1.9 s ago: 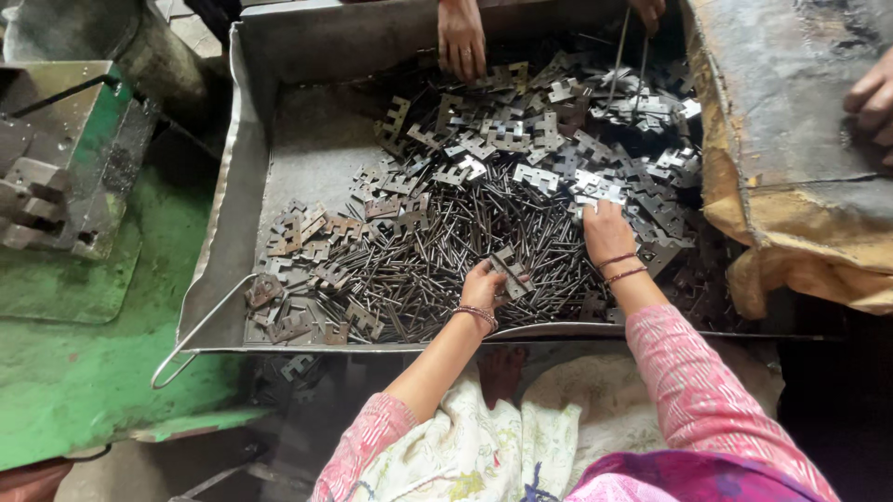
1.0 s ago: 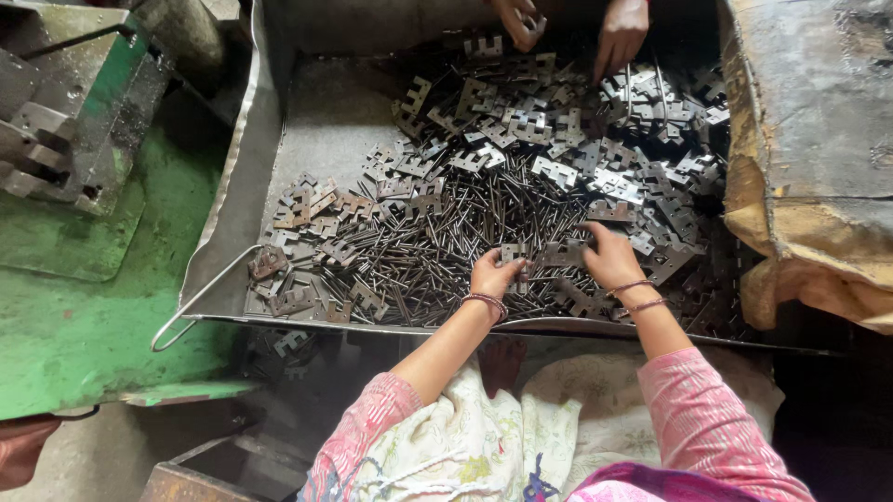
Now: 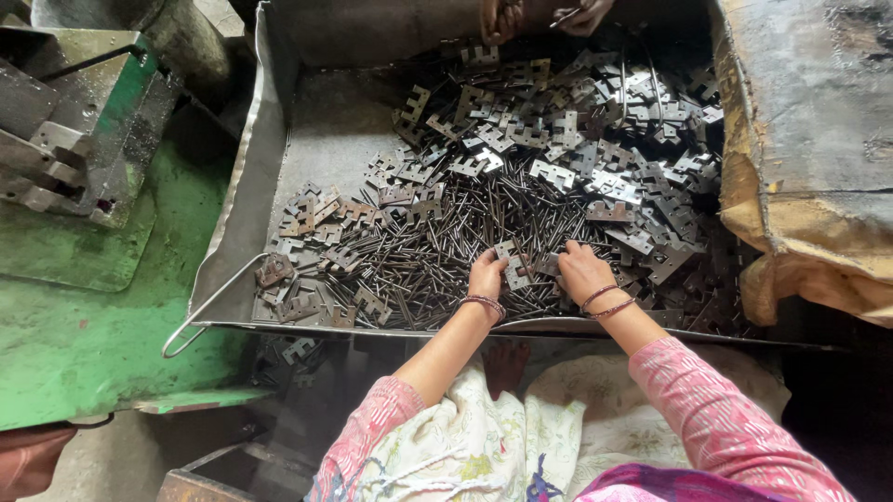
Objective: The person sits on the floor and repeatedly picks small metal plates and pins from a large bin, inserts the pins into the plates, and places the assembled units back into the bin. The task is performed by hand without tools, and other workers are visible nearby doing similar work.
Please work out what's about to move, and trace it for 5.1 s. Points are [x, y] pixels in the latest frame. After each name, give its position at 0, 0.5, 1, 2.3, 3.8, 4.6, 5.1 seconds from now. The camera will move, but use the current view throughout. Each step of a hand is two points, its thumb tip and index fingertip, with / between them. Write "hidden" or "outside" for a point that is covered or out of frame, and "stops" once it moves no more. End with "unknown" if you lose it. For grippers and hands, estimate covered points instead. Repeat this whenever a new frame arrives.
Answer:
grey notched hinge plate: [512, 265] [507, 255] [510, 249] [652, 200] hidden hidden hidden
dark notched hinge plate: [550, 264] [518, 254] [517, 254] [658, 194] hidden hidden hidden
grey notched hinge plate: hidden hidden hidden [401, 195] [494, 269] [492, 265] [495, 271]
brownish notched hinge plate: hidden hidden hidden hidden [549, 296] [550, 263] [508, 269]
left hand: [506, 258]/[512, 248] [501, 250]/[511, 246] [508, 249]/[516, 243] [390, 216]/[404, 195] [509, 263]/[503, 249] [505, 261]/[499, 248] [486, 237]/[505, 248]
right hand: [561, 278]/[567, 270] [518, 266]/[533, 262] [518, 270]/[524, 238] [654, 236]/[653, 205] [562, 309]/[564, 299] [563, 267]/[558, 255] [521, 263]/[510, 261]

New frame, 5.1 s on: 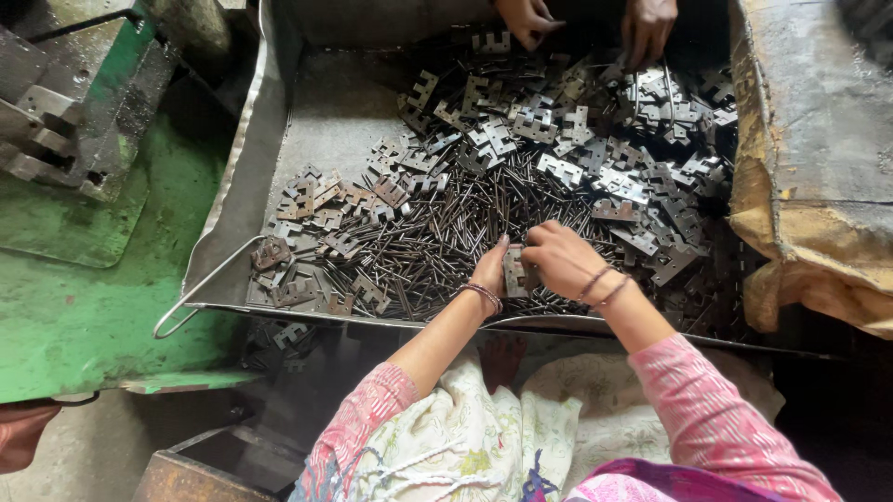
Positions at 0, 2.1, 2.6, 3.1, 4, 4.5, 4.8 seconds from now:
grey notched hinge plate: [512, 272] hidden outside outside hidden hidden hidden
brownish notched hinge plate: [525, 271] hidden outside outside hidden hidden hidden
left hand: [503, 237]/[521, 248] [429, 224]/[431, 218] [526, 278]/[543, 272] [527, 288]/[541, 283] [519, 256]/[512, 240] [519, 257]/[516, 238] [518, 252]/[512, 232]
right hand: [542, 265]/[530, 262] [806, 210]/[808, 192] [608, 282]/[604, 263] [605, 283]/[603, 266] [640, 254]/[641, 242] [607, 260]/[613, 249] [525, 268]/[534, 264]

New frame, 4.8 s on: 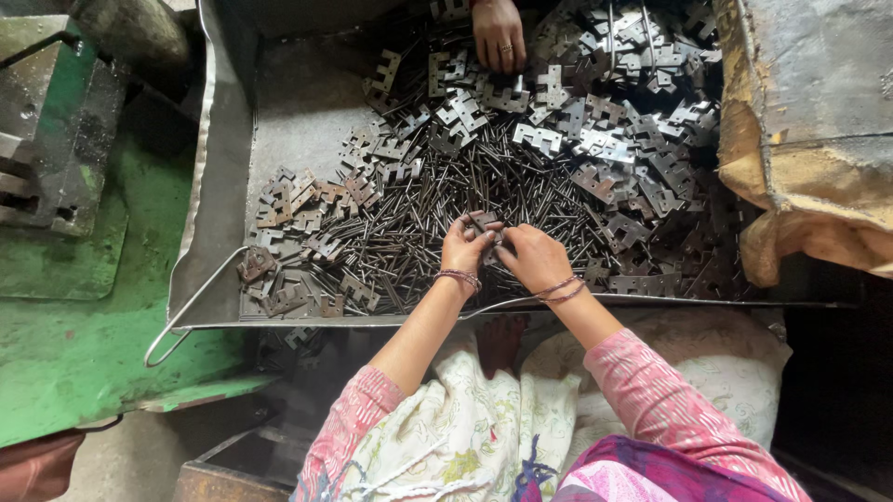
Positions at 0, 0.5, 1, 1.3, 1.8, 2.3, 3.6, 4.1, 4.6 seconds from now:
rusty notched hinge plate: hidden hidden [592, 186] [590, 191] [477, 218] [482, 223] [490, 200] [491, 233] [488, 224]
thin steel pin: [477, 224] [483, 222] [489, 228] [495, 236] hidden hidden [499, 236] hidden hidden
left hand: [492, 232]/[484, 211] [478, 227]/[477, 207] [480, 225]/[485, 210] [476, 224]/[482, 209] [478, 225]/[482, 208] [477, 216]/[482, 200] [470, 210]/[491, 209] [475, 223]/[485, 201] [483, 221]/[477, 192]
right hand: [498, 249]/[508, 243] [498, 251]/[508, 250] [594, 205]/[600, 194] [594, 217]/[595, 209] [483, 240]/[485, 225] [482, 246]/[484, 222] [509, 197]/[506, 183] [510, 248]/[499, 232] [485, 244]/[497, 211]

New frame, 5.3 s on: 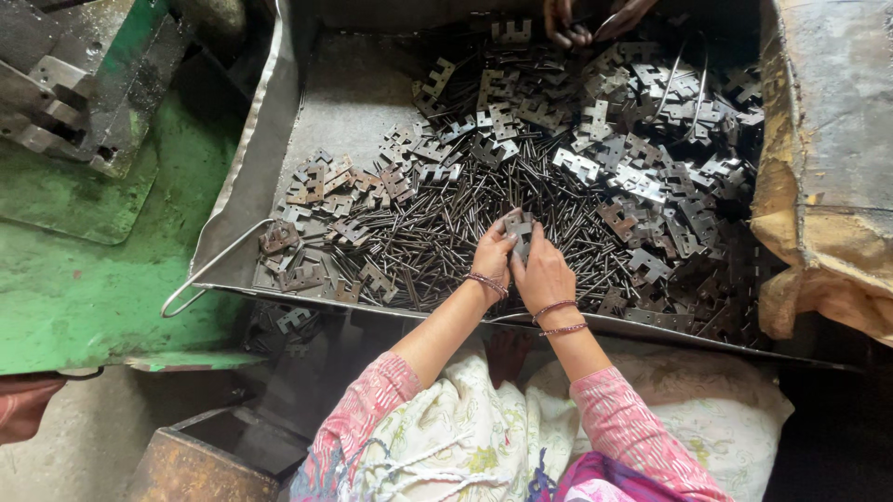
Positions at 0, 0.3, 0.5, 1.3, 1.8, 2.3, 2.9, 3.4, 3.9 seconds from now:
grey notched hinge plate: [518, 230] [520, 234] [523, 237] [527, 233] hidden hidden outside stops
rusty notched hinge plate: [523, 238] [525, 241] [528, 243] [534, 235] hidden hidden outside outside hidden
small grey notched hinge plate: hidden hidden hidden hidden hidden [377, 242] hidden hidden [513, 244]
left hand: [515, 234]/[519, 211] [520, 239]/[522, 213] [522, 241]/[522, 215] [528, 232]/[525, 217] [370, 215]/[362, 216] [361, 249]/[363, 234] [525, 280]/[526, 279] [525, 287]/[525, 285] [527, 252]/[525, 238]
right hand: [515, 252]/[537, 224] [533, 241]/[540, 230] [535, 244]/[541, 236] [535, 251]/[542, 216] unknown

